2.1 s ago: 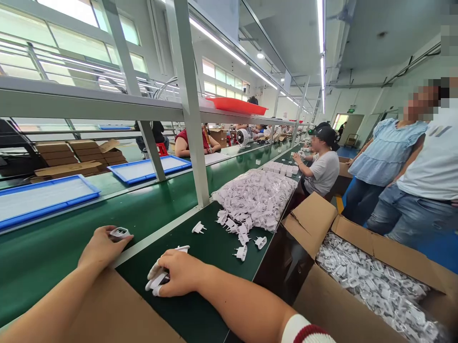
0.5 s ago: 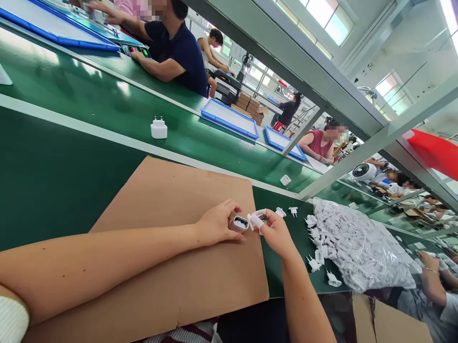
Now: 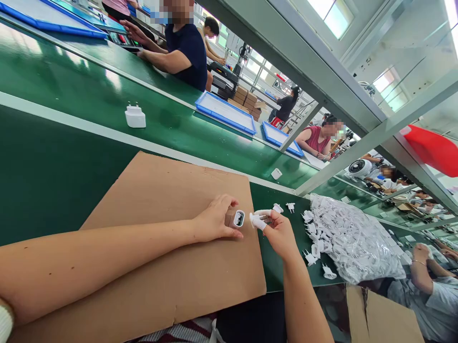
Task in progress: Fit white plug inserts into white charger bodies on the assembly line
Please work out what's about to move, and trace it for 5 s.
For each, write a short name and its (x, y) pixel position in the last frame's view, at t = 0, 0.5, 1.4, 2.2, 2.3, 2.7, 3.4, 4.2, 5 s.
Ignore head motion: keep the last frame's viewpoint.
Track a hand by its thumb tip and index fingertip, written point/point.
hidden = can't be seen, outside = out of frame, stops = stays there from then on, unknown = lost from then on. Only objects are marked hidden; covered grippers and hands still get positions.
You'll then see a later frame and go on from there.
white charger body: (237, 218) (230, 216) (226, 212) (223, 213) (223, 213) (239, 218) (256, 188) (218, 151) (218, 151)
white plug insert: (255, 219) (229, 213) (220, 201) (211, 203) (213, 203) (251, 217) (271, 187) (205, 139) (205, 139)
white charger body: (276, 173) (276, 173) (276, 173) (276, 173) (276, 173) (276, 173) (276, 173) (219, 149) (283, 235)
white plug insert: (278, 209) (278, 209) (278, 209) (278, 209) (278, 209) (278, 209) (278, 209) (263, 205) (258, 212)
left hand: (242, 235)/(239, 206) (241, 229)/(233, 223) (241, 228)/(232, 223) (240, 228)/(232, 223) (240, 228)/(232, 223) (242, 230)/(231, 225) (250, 191)/(244, 189) (208, 151)/(206, 146) (249, 235)/(246, 224)
right hand: (253, 221)/(254, 216) (251, 225)/(242, 221) (251, 225)/(244, 224) (250, 225)/(244, 226) (250, 226)/(243, 226) (247, 227)/(241, 225) (289, 208)/(288, 199) (273, 209)/(273, 200) (262, 215)/(261, 213)

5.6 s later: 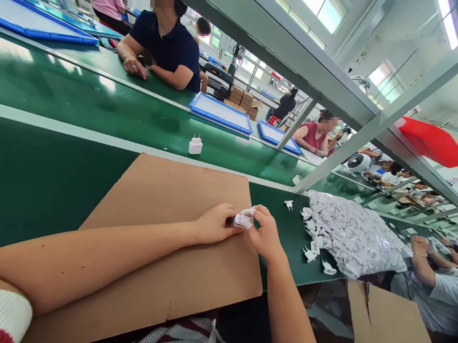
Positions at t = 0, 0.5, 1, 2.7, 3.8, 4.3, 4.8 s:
white charger body: (235, 221) (237, 218) (242, 219) hidden (127, 118) stops
white plug insert: (243, 220) (243, 219) (246, 219) hidden (123, 108) stops
white charger body: (297, 180) (297, 180) (297, 180) (297, 180) (251, 215) (233, 215) (230, 215)
white plug insert: (288, 204) (288, 204) (288, 204) (268, 198) (257, 211) (239, 214) (239, 216)
left hand: (244, 229)/(238, 227) (244, 229)/(240, 228) (245, 229)/(237, 228) (275, 174)/(259, 159) (243, 225)/(241, 215) (242, 224)/(235, 222) (242, 224)/(233, 223)
right hand: (247, 222)/(242, 223) (253, 225)/(247, 224) (252, 226)/(246, 225) (268, 204)/(267, 196) (257, 213)/(255, 207) (249, 220)/(240, 217) (248, 220)/(243, 220)

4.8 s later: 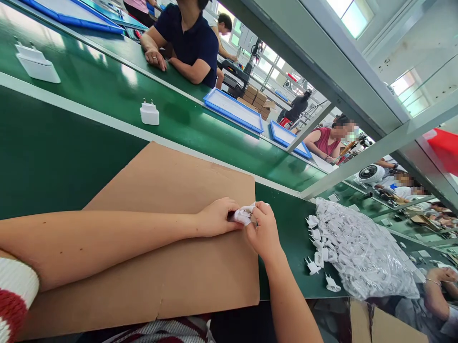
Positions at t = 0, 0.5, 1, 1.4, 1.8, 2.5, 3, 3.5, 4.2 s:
white charger body: (235, 216) (237, 216) (246, 213) (246, 210) (247, 218) (239, 205) (236, 202) (242, 168) hidden
white plug insert: (243, 216) (243, 216) (246, 223) (246, 211) (247, 226) (235, 197) (234, 197) (242, 164) hidden
white plug insert: hidden hidden hidden hidden hidden hidden (298, 214) (288, 213) (288, 208)
left hand: (245, 225)/(236, 224) (244, 225)/(237, 222) (239, 213)/(254, 208) (240, 212)/(251, 207) (240, 220)/(259, 214) (245, 208)/(239, 201) (245, 206)/(241, 197) (249, 173)/(246, 166) (241, 157)/(237, 136)
right hand: (252, 222)/(247, 222) (246, 218)/(243, 214) (249, 225)/(250, 202) (254, 212)/(247, 201) (250, 220)/(247, 207) (277, 206)/(280, 200) (296, 222)/(295, 212) (287, 213)/(288, 206) (288, 205)/(288, 205)

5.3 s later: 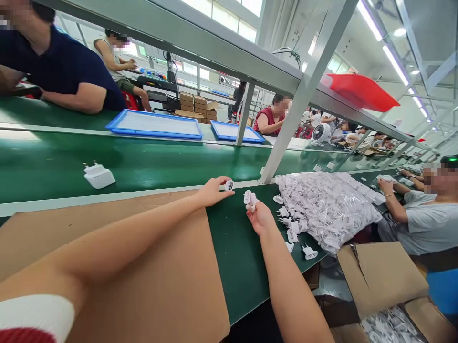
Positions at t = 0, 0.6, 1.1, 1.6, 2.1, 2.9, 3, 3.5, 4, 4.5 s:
white charger body: (228, 185) (194, 208) (200, 212) (201, 215) (203, 216) (191, 219) (189, 219) (187, 223) (185, 221) (190, 225)
white plug insert: (250, 199) (200, 240) (221, 217) (210, 220) (206, 220) (183, 225) (183, 224) (180, 227) (177, 224) (187, 226)
left hand: (234, 192)/(232, 182) (202, 208)/(209, 195) (206, 214)/(214, 202) (208, 217)/(213, 206) (204, 217)/(223, 206) (210, 218)/(216, 209) (210, 218)/(216, 209) (210, 221)/(218, 214) (208, 223)/(215, 220) (208, 228)/(221, 213)
right hand: (249, 198)/(251, 197) (218, 227)/(213, 207) (231, 206)/(234, 203) (226, 210)/(228, 202) (226, 209)/(227, 202) (225, 216)/(217, 209) (226, 216)/(216, 210) (229, 219)/(217, 213) (226, 220)/(217, 213) (223, 223)/(214, 218)

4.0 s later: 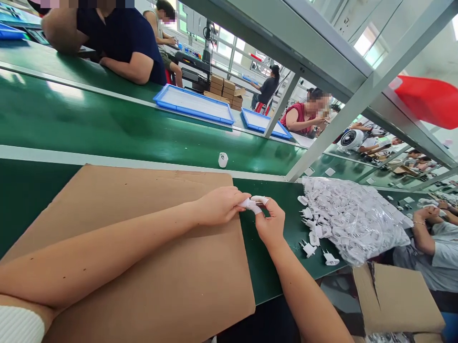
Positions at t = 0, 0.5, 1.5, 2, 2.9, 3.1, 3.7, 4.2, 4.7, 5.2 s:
white charger body: (243, 202) (249, 207) (158, 139) (56, 130) stops
white plug insert: (249, 204) (256, 208) (158, 132) (46, 117) stops
white charger body: (223, 160) (223, 160) (223, 160) (183, 153) (194, 218) (193, 216) (194, 216) (192, 214) (190, 214) (184, 215)
white plug insert: hidden hidden hidden (294, 192) (231, 198) (220, 203) (217, 208) (215, 206) (214, 207) (210, 210)
left hand: (243, 207)/(247, 207) (241, 212)/(253, 201) (175, 138)/(169, 145) (192, 160)/(186, 156) (217, 219)/(214, 213) (218, 219)/(215, 212) (221, 219)/(213, 215) (220, 219)/(213, 216) (220, 220)/(212, 216) (220, 220)/(210, 218)
right hand: (258, 209)/(252, 200) (255, 211)/(248, 205) (299, 203)/(296, 196) (289, 197)/(293, 192) (225, 200)/(229, 189) (218, 201)/(220, 194) (219, 207)/(216, 201) (218, 206)/(215, 199) (218, 206)/(216, 199) (216, 209)/(213, 205)

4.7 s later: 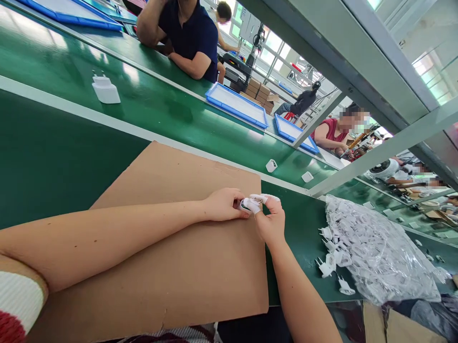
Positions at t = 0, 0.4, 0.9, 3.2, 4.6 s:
white charger body: (245, 205) (241, 205) (246, 206) (205, 129) (205, 129)
white plug insert: (252, 204) (248, 206) (251, 206) (206, 120) (206, 120)
white charger body: (271, 166) (271, 166) (271, 166) (265, 197) (246, 209)
white plug insert: hidden hidden hidden (305, 213) (259, 207)
left hand: (250, 216)/(242, 211) (250, 216)/(240, 212) (254, 216)/(247, 209) (255, 198)/(249, 191) (245, 225)/(242, 208)
right hand: (252, 204)/(250, 197) (249, 205)/(246, 201) (249, 206)/(249, 198) (304, 208)/(302, 206) (254, 207)/(259, 199)

